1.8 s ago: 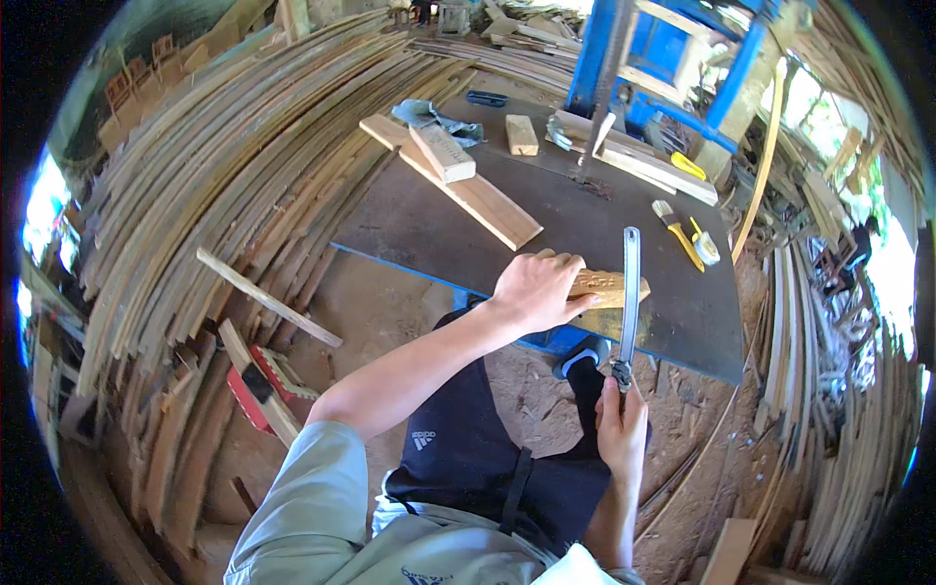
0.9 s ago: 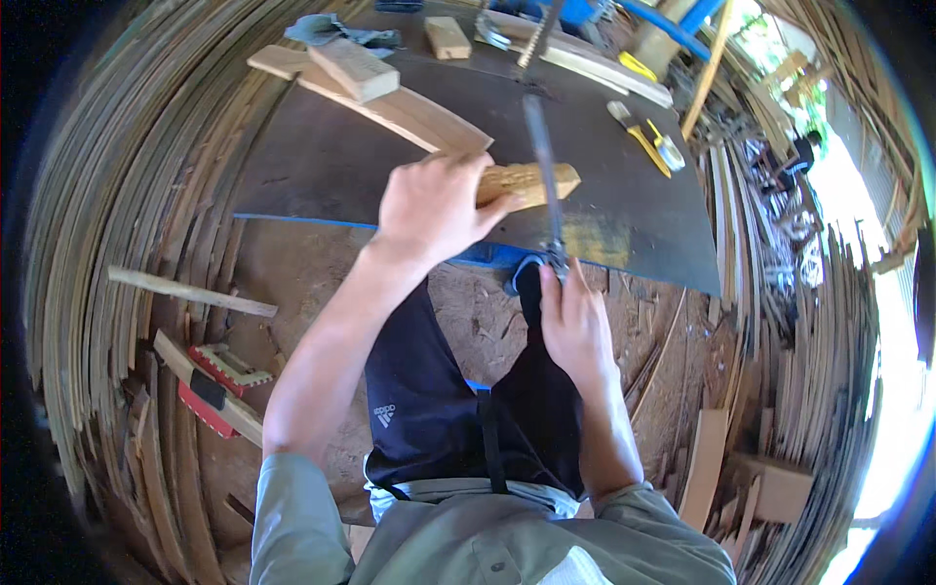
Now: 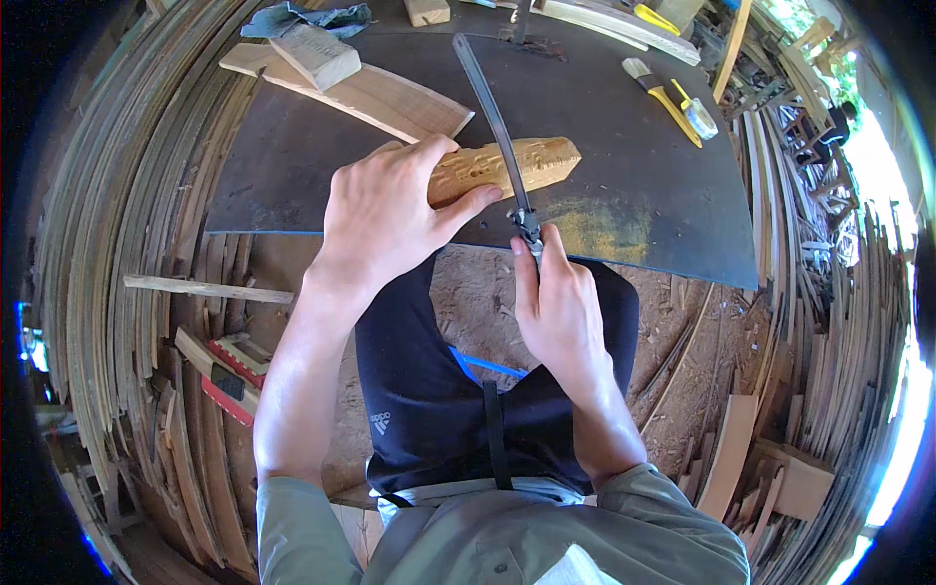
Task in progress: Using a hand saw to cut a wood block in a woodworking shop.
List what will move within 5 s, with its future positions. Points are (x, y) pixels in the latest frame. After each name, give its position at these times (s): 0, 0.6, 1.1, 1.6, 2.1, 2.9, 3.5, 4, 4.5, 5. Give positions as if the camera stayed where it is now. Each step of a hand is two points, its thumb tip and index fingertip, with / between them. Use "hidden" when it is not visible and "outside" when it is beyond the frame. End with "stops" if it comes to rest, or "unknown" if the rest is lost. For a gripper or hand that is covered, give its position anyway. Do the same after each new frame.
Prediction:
hand saw with black handle: (515, 175) (508, 179) (602, 314) (591, 270) (538, 187) (589, 185) (563, 185) (586, 203) (521, 204) (513, 198)
rough yellowish wood block: (480, 173) (485, 172) (477, 170) (522, 176) (507, 166) (506, 175) (515, 174) (506, 170) stops
left hand: (492, 194)/(448, 157) (490, 192)/(451, 157) (496, 186)/(448, 155) (537, 187)/(486, 169) (510, 183)/(476, 145) (514, 185)/(480, 150) (519, 185)/(486, 163) (519, 186)/(484, 137) (507, 192)/(474, 156) (504, 186)/(472, 151)
right hand: (517, 246)/(533, 251) (512, 254)/(532, 251) (584, 381)/(590, 383) (587, 348)/(592, 338) (543, 262)/(560, 271) (578, 254)/(592, 265) (555, 266)/(574, 258) (569, 291)/(596, 274) (530, 276)/(549, 284) (522, 274)/(541, 281)

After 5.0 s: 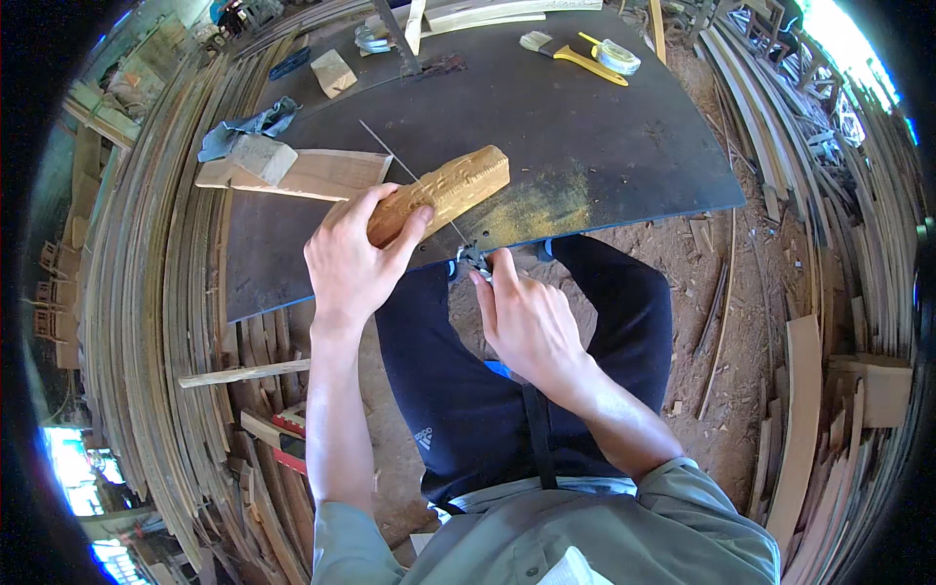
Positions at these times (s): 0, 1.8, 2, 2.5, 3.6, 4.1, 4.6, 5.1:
hand saw with black handle: (445, 216) (440, 182) (437, 183) (435, 183) (500, 255) (574, 227) (566, 219) (498, 206)
right hand: (476, 279)/(500, 279) (465, 245)/(486, 245) (461, 245)/(480, 242) (462, 249)/(479, 241) (516, 331)/(532, 325) (571, 310)/(571, 312) (569, 295)/(567, 299) (505, 285)/(514, 276)

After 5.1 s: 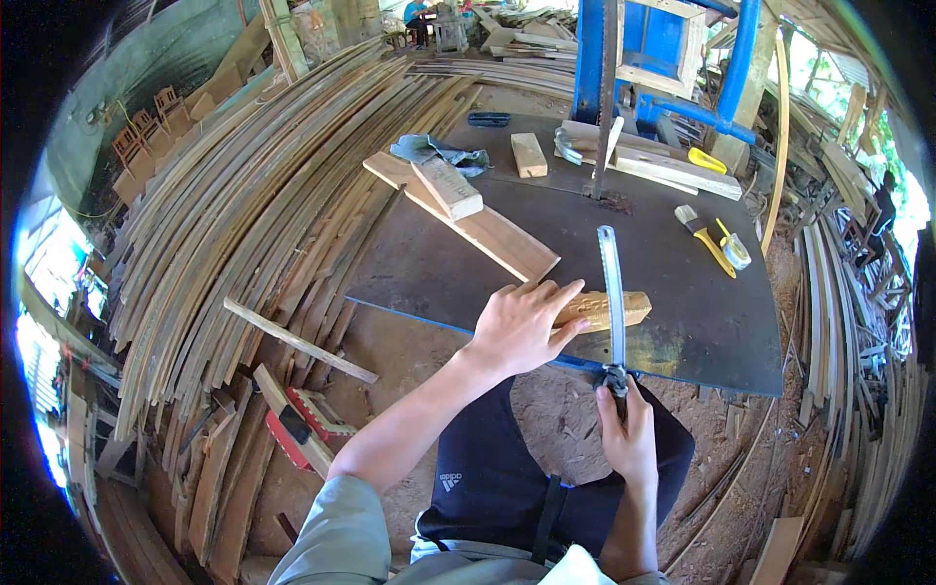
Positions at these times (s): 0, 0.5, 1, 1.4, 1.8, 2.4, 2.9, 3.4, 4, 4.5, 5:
hand saw with black handle: (617, 333) (603, 329) (606, 346) (658, 354) (681, 367) (653, 334) (650, 331) (640, 337) (635, 336) (641, 332) (638, 347)
rough yellowish wood block: (585, 312) (583, 312) (595, 306) (629, 302) (652, 324) stops
left hand: (582, 323)/(565, 290) (583, 323)/(568, 290) (596, 317)/(576, 291) (630, 311)/(612, 281) (650, 333)/(639, 300) (641, 330)/(632, 300) (642, 334)/(632, 303) (640, 335)/(635, 303) stops
right hand: (597, 392)/(603, 388) (597, 383)/(605, 378) (597, 405)/(611, 402) (627, 417)/(644, 415) (648, 430)/(664, 421) (652, 389)/(660, 397) (647, 392)/(658, 392) (642, 395)/(652, 393) (637, 395)/(651, 388) (642, 387)/(653, 390) (637, 407)/(647, 410)

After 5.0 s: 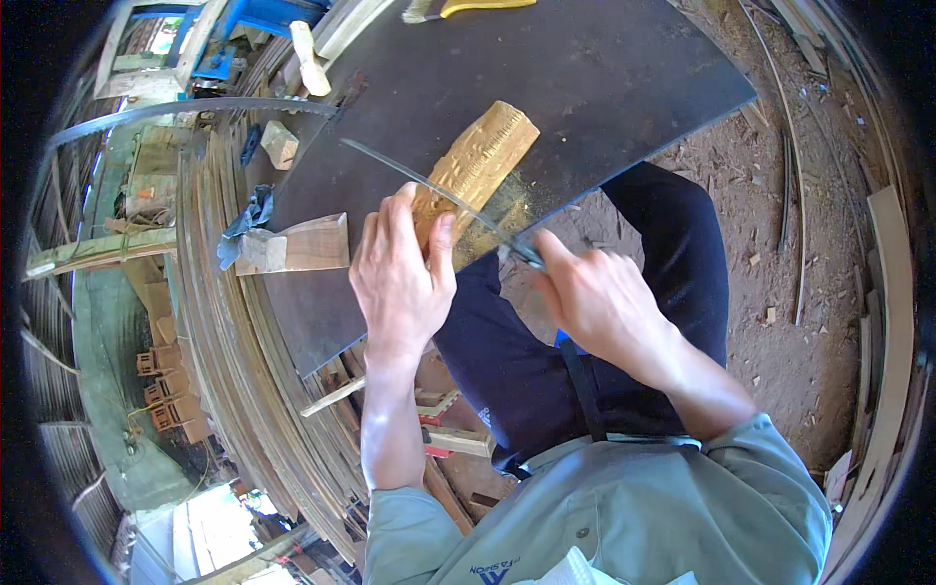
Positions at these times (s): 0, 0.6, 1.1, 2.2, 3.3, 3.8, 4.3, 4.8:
hand saw with black handle: (475, 214) (476, 198) (453, 181) (601, 263) (459, 173) (459, 186) (620, 263) (461, 161)
rough yellowish wood block: (461, 183) (454, 190) (447, 189) (442, 195) (445, 194) (455, 185) (451, 189) (448, 192)
left hand: (445, 217)/(409, 187) (446, 211)/(409, 186) (451, 209)/(414, 187) (459, 196)/(416, 178) (461, 198)/(422, 188) (457, 205)/(417, 189) (457, 200)/(416, 182) (462, 198)/(421, 187)
right hand: (538, 276)/(559, 264) (539, 268)/(565, 259) (504, 240)/(533, 232) (617, 323)/(629, 311) (509, 230)/(541, 221) (517, 240)/(539, 233) (630, 336)/(643, 328) (501, 221)/(530, 214)

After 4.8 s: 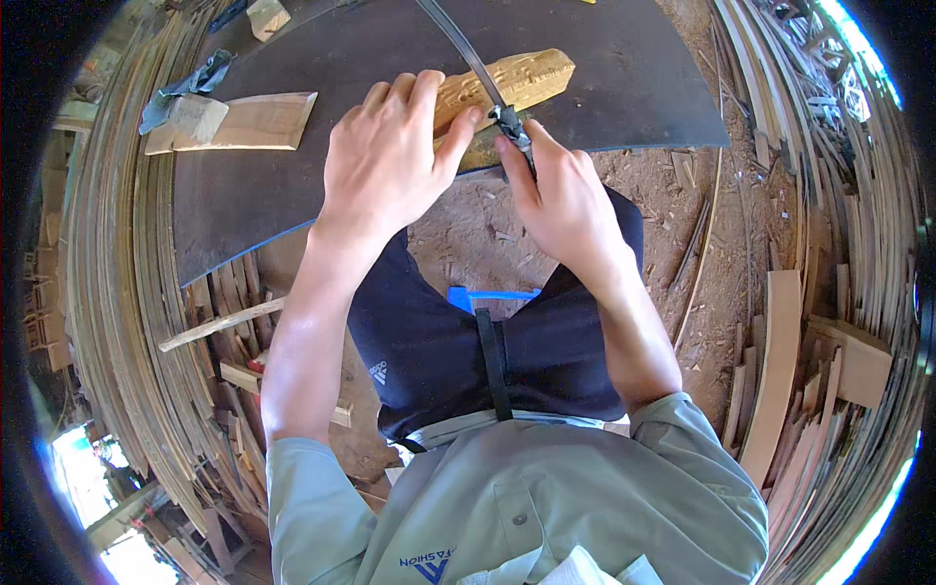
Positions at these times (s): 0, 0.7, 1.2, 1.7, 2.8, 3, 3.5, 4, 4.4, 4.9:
hand saw with black handle: (486, 80) (480, 86) (499, 89) (496, 91) (575, 224) (621, 221) (432, 203) (402, 217) stops
left hand: (470, 112)/(429, 89) (468, 114)/(427, 93) (469, 114)/(432, 87) (468, 114)/(430, 82) (471, 111)/(427, 82) (474, 116)/(432, 79) (439, 247)/(446, 203) (440, 240)/(438, 220) (433, 236)/(434, 222) (404, 227)/(402, 211)
right hand: (499, 146)/(520, 154) (495, 148)/(517, 153) (502, 151)/(519, 152) (502, 146)/(520, 150) (576, 288)/(583, 283) (607, 294)/(615, 296) (515, 270)/(535, 238) (507, 270)/(518, 245) stops

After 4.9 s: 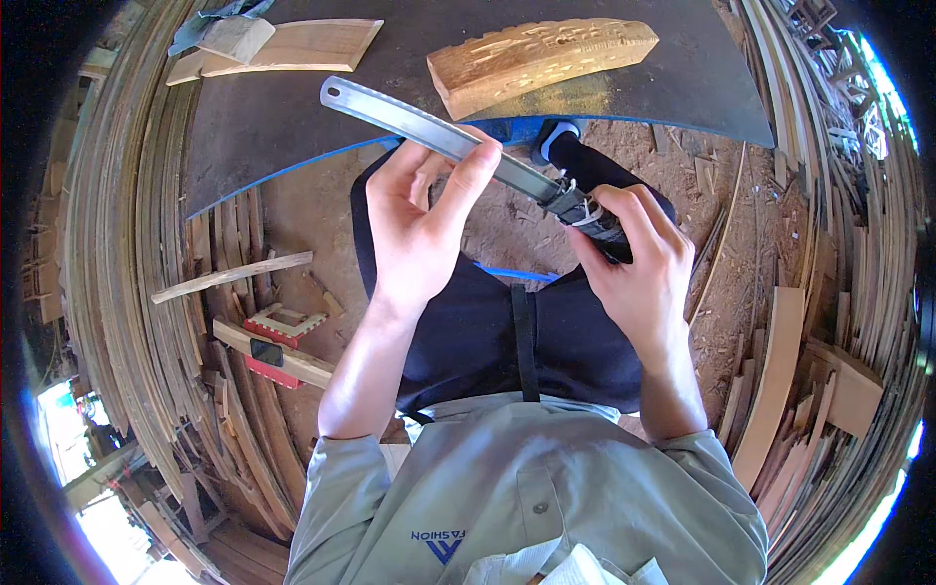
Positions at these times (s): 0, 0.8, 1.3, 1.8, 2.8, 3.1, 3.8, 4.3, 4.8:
hand saw with black handle: (477, 154) (477, 166) (479, 162) (476, 162) (477, 171) (480, 169) (470, 188) (477, 176) (474, 175)
left hand: (491, 152)/(487, 137) (458, 143)/(465, 131) (435, 141)/(424, 114) (429, 146)/(415, 115) (442, 143)/(408, 96) (454, 146)/(427, 102) (451, 152)/(441, 135) (484, 184)/(485, 161) (484, 181)/(484, 157)
right hand: (577, 225)/(599, 201) (579, 233)/(597, 209) (579, 232)/(597, 205) (577, 231)/(594, 202) (575, 235)/(591, 211) (578, 234)/(592, 207) (572, 238)/(585, 214) (578, 237)/(586, 205) (570, 241)/(582, 213)

